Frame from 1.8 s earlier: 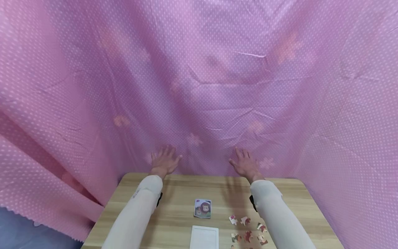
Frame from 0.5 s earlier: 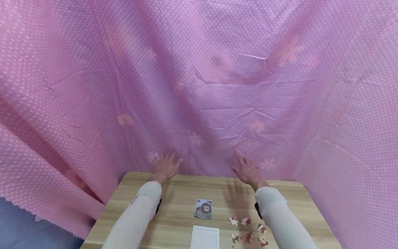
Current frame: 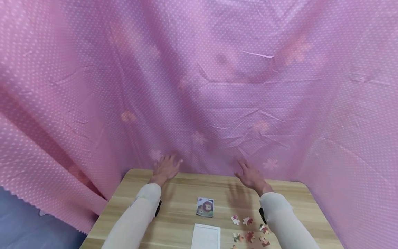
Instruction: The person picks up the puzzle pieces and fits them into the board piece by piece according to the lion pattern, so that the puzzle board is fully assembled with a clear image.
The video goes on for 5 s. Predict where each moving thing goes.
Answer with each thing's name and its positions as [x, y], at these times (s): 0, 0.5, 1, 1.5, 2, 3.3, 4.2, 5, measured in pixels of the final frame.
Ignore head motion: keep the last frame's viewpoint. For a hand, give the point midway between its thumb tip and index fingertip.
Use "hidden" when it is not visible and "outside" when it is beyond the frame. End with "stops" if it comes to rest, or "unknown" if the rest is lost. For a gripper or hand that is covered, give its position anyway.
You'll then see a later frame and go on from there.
left hand: [176, 156] [179, 161] [179, 168] [180, 170] [181, 174] [184, 195] [188, 207] [191, 219]
right hand: [233, 164] [233, 169] [234, 174] [234, 175] [233, 180] [233, 203] [234, 212] [234, 216]

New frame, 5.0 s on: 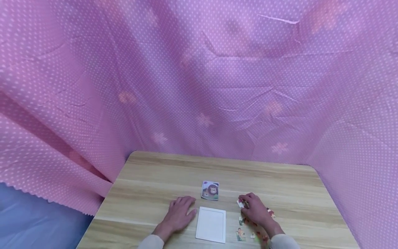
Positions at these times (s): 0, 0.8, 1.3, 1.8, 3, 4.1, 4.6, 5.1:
white puzzle piece with pink mark: [241, 203] [241, 202] [242, 201] [244, 201] [242, 206] [230, 215] [220, 212] [214, 205]
left hand: [193, 204] [199, 221] [198, 222] [198, 222] [196, 225] [199, 235] [198, 230] [200, 220]
right hand: [238, 202] [238, 201] [239, 202] [240, 202] [241, 205] [230, 214] [221, 211] [214, 203]

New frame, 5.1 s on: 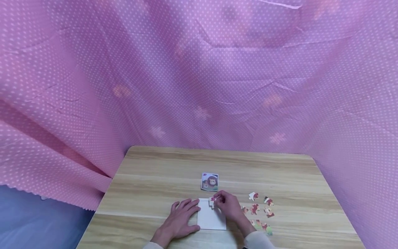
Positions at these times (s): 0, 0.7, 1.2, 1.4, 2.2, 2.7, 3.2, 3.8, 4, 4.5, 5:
white puzzle piece with pink mark: [212, 202] [206, 204] [205, 206] stops
right hand: [212, 201] [205, 202] [205, 204] [205, 204] [204, 206] [203, 208] [202, 211] [203, 211] [208, 209] [223, 205] [233, 203]

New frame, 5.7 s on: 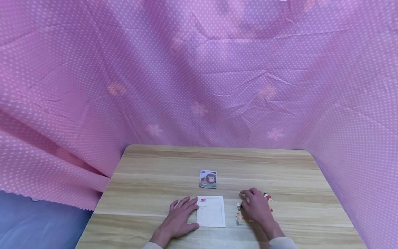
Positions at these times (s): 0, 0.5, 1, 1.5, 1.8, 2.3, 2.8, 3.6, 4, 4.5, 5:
white and reddish-brown puzzle piece: [251, 190] [251, 190] [251, 190] [250, 187] [249, 187] [250, 186] [250, 186] [250, 186] [247, 188] [238, 193] [222, 195]
right hand: [239, 197] [242, 197] [246, 190] [246, 188] [247, 187] [247, 188] [246, 188] [248, 185] [246, 187] [237, 193] [221, 194]

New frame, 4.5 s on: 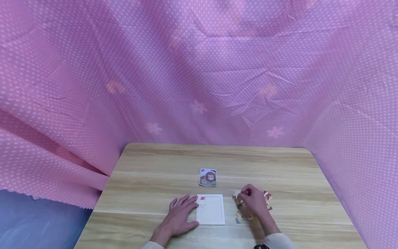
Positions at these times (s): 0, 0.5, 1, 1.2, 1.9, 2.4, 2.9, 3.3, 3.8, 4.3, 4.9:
white and reddish-brown puzzle piece: [238, 194] [222, 196] [217, 196] [213, 196] [209, 197] [209, 199] [209, 198] [209, 199] stops
right hand: [238, 194] [222, 195] [217, 195] [213, 196] [208, 196] [208, 198] [206, 200] [206, 200] [213, 199] [228, 198] [239, 199]

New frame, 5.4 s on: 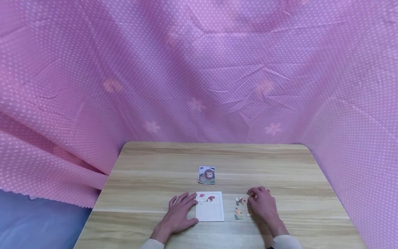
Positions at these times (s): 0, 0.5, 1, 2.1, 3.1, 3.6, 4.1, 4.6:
white, red and dark green puzzle piece: [267, 190] hidden hidden [263, 190] [253, 186] [246, 187] [241, 191] [230, 194]
right hand: [246, 195] [255, 193] [258, 190] [260, 190] [253, 187] [246, 186] [241, 189] [230, 193]

